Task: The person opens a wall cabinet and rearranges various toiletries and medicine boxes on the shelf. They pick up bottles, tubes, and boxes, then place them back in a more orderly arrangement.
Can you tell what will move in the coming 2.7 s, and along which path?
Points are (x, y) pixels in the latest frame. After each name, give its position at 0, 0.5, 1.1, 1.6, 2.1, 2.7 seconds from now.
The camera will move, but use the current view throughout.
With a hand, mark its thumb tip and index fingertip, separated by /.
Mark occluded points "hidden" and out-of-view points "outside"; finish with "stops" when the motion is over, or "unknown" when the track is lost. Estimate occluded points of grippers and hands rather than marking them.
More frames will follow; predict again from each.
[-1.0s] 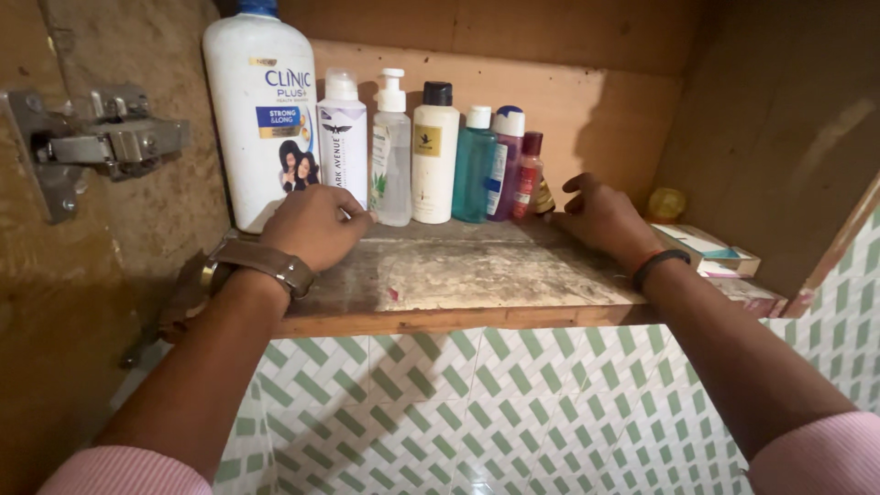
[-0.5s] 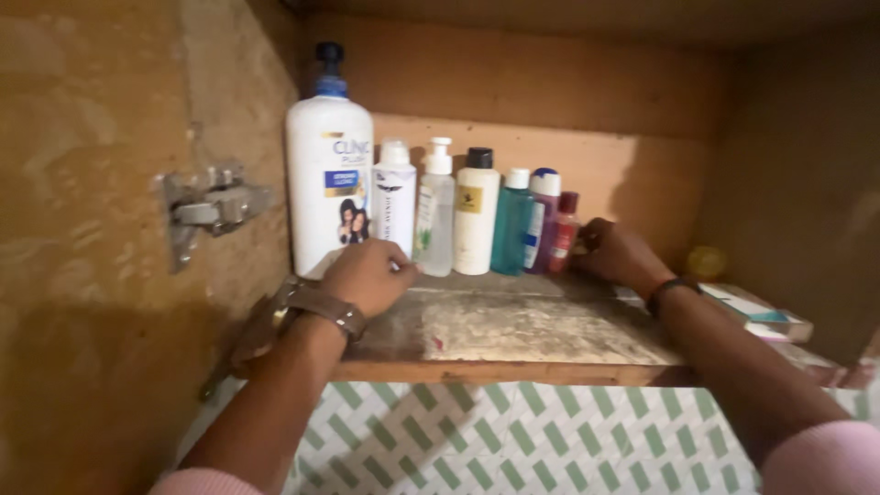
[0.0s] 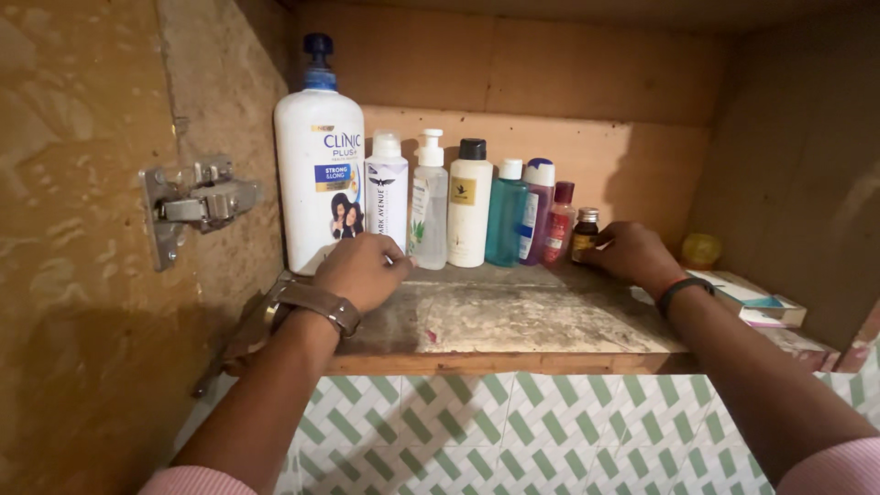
small round yellow jar: (700, 250) (700, 250) (652, 244) (611, 238) (623, 218) (616, 246)
right hand: (578, 259)/(600, 247) (589, 260)/(594, 240) (675, 250)/(672, 240) (602, 248)/(615, 211) (610, 242)/(649, 191) (613, 232)/(628, 215)

